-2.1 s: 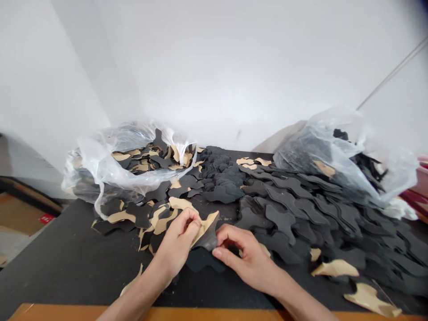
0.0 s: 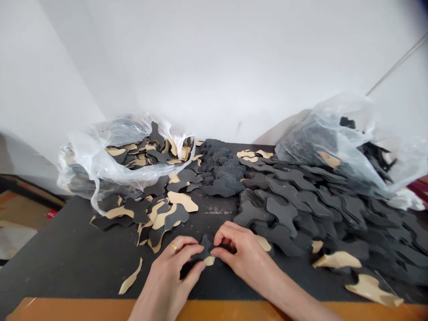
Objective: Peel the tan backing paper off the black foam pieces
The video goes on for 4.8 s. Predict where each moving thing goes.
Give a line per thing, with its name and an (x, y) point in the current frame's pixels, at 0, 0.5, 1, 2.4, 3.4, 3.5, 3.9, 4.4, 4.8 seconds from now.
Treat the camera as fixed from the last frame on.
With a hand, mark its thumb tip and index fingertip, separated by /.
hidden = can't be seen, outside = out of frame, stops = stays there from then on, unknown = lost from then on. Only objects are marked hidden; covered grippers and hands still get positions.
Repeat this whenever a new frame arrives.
left hand: (198, 257)/(204, 251) (194, 259)/(204, 246) (195, 261)/(206, 246) (193, 255)/(204, 247) (195, 257)/(209, 259) (196, 257)/(209, 260) (186, 250)/(199, 248) (203, 263)/(219, 252) (196, 243)/(211, 247)
right hand: (216, 250)/(218, 250) (221, 248)/(215, 252) (221, 248)/(212, 254) (223, 248)/(211, 253) (226, 247)/(222, 259) (227, 248)/(222, 260) (229, 249)/(224, 261) (228, 249)/(223, 259) (218, 252)/(221, 247)

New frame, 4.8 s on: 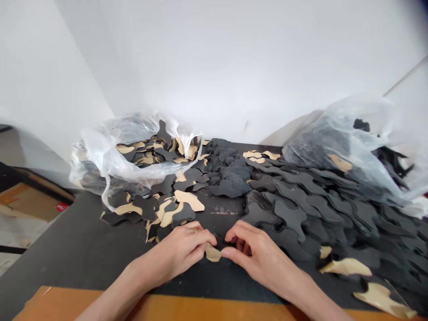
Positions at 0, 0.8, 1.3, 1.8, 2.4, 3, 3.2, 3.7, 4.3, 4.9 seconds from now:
thin black foam piece: (218, 243) (200, 253) (212, 254) (213, 249) (215, 251) (277, 200) (250, 201) hidden hidden hidden
tan backing paper: (213, 253) (206, 248) (255, 316) (262, 314) stops
black foam base piece: (215, 254) (215, 254) (215, 254) (213, 251) (215, 254) (276, 202) (250, 203) hidden hidden hidden
tan backing paper: (262, 242) (262, 242) (262, 242) (262, 242) (262, 242) (262, 242) (262, 242) (232, 255) (227, 260) (227, 260)
left hand: (204, 243)/(218, 247) (201, 259)/(212, 246) (198, 266)/(211, 263) (197, 259)/(207, 241) (196, 261)/(215, 239) (195, 220)/(203, 214) (185, 205)/(187, 190) (184, 205)/(188, 208) stops
right hand: (225, 253)/(228, 248) (218, 252)/(216, 258) (246, 263)/(247, 268) (227, 262)/(231, 263) (232, 263)/(229, 256) (288, 213)/(283, 205) (249, 197)/(247, 189) (238, 189)/(239, 191) (269, 230)/(262, 229) (320, 230)/(315, 230)

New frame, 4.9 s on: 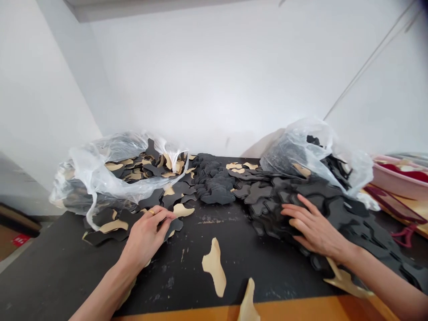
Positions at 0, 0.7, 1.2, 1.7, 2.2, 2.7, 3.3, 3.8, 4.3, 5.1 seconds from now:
tan backing paper: (248, 304) (248, 304) outside hidden hidden hidden hidden hidden hidden hidden
tan backing paper: (215, 267) (215, 267) (214, 252) hidden hidden hidden hidden hidden hidden hidden
black foam base piece: hidden (306, 162) outside (211, 289) (218, 259) stops
thin black foam piece: (181, 211) (181, 210) (185, 210) (203, 222) (216, 242) (213, 244) (215, 251) (214, 253) (212, 259) (213, 248)
tan backing paper: (181, 210) (181, 209) (185, 209) (203, 221) (216, 241) hidden hidden hidden hidden hidden
left hand: (170, 217)/(174, 220) (171, 216)/(174, 219) (174, 219)/(181, 218) (193, 228)/(197, 233) (201, 243)/(201, 247) (209, 226)/(209, 234) (212, 241)/(209, 246) (210, 244)/(210, 249) (207, 251)/(206, 255) (210, 236)/(209, 238)
right hand: (293, 228)/(289, 229) (303, 171)/(308, 176) outside/(215, 316) unknown

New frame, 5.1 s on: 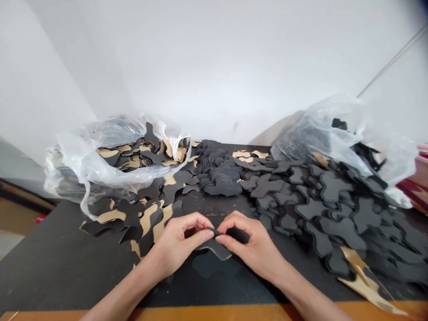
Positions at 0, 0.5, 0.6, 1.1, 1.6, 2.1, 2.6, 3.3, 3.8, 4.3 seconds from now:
thin black foam piece: (215, 245) (215, 246) (215, 246) (217, 251) (215, 237) (215, 236) (214, 228) (215, 230) (212, 230) (215, 218)
left hand: (213, 233)/(212, 234) (211, 231)/(207, 228) (210, 232)/(207, 229) (212, 233)/(211, 223) (213, 235)/(214, 241) (212, 235)/(214, 239) (213, 230)/(210, 234) (211, 230)/(208, 237) (207, 231)/(205, 238) (206, 232)/(210, 242)
right hand: (220, 235)/(221, 238) (219, 236)/(219, 242) (220, 236)/(220, 242) (222, 240)/(223, 243) (225, 234)/(223, 243) (226, 232)/(222, 239) (227, 229)/(227, 236) (224, 227)/(228, 234) (224, 226)/(221, 226) (225, 226)/(218, 230)

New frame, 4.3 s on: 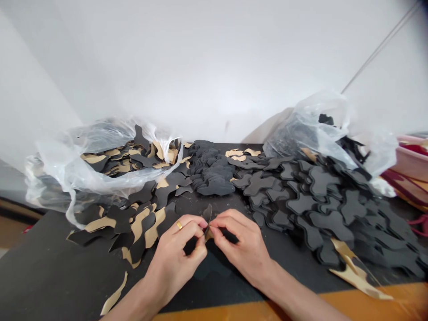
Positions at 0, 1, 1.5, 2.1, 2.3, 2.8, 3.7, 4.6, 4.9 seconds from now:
thin black foam piece: (207, 219) (204, 223) (200, 222) (198, 219) (202, 222) (205, 224) (211, 251) stops
tan backing paper: (209, 235) (211, 226) (210, 225) (206, 214) (206, 211) (208, 228) (213, 264) (211, 271) (211, 270)
left hand: (198, 234)/(202, 244) (196, 225)/(195, 235) (194, 220)/(193, 232) (196, 221)/(192, 230) (204, 225)/(198, 227) (200, 228)/(198, 212) (199, 255)/(210, 254) (197, 269)/(209, 256) (197, 271)/(209, 258)
right hand: (217, 227)/(210, 232) (221, 220)/(222, 227) (217, 218)/(219, 221) (206, 240)/(198, 233) (215, 231)/(204, 228) (219, 226)/(222, 219) (218, 252)/(223, 249) (224, 266)/(214, 253) (223, 264)/(214, 251)

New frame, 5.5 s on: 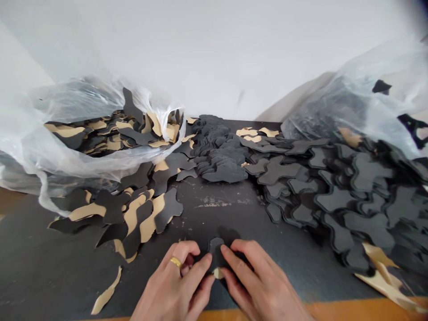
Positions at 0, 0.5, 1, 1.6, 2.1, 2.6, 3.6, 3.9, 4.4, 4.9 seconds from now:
thin black foam piece: (217, 252) (214, 255) (218, 254) (226, 257) (223, 249) (215, 246) (215, 269) (220, 263) stops
tan backing paper: (218, 273) (217, 273) (219, 273) (220, 274) (212, 262) (213, 258) (244, 268) (252, 262) hidden hidden
left hand: (199, 272)/(211, 259) (195, 272)/(202, 269) (195, 271)/(202, 269) (216, 269)/(227, 268) (205, 246)/(222, 245) (204, 243)/(218, 247) (198, 270)/(216, 278) (199, 268)/(211, 280) (196, 265)/(208, 279) (192, 267)/(205, 279)
right hand: (231, 266)/(221, 248) (231, 269)/(221, 249) (246, 266)/(233, 258) (243, 266)/(230, 260) (235, 266)/(214, 258) (232, 264)/(221, 261) (273, 276)/(255, 273) (285, 283)/(275, 291) (246, 279)/(231, 274) (246, 296)/(230, 278)

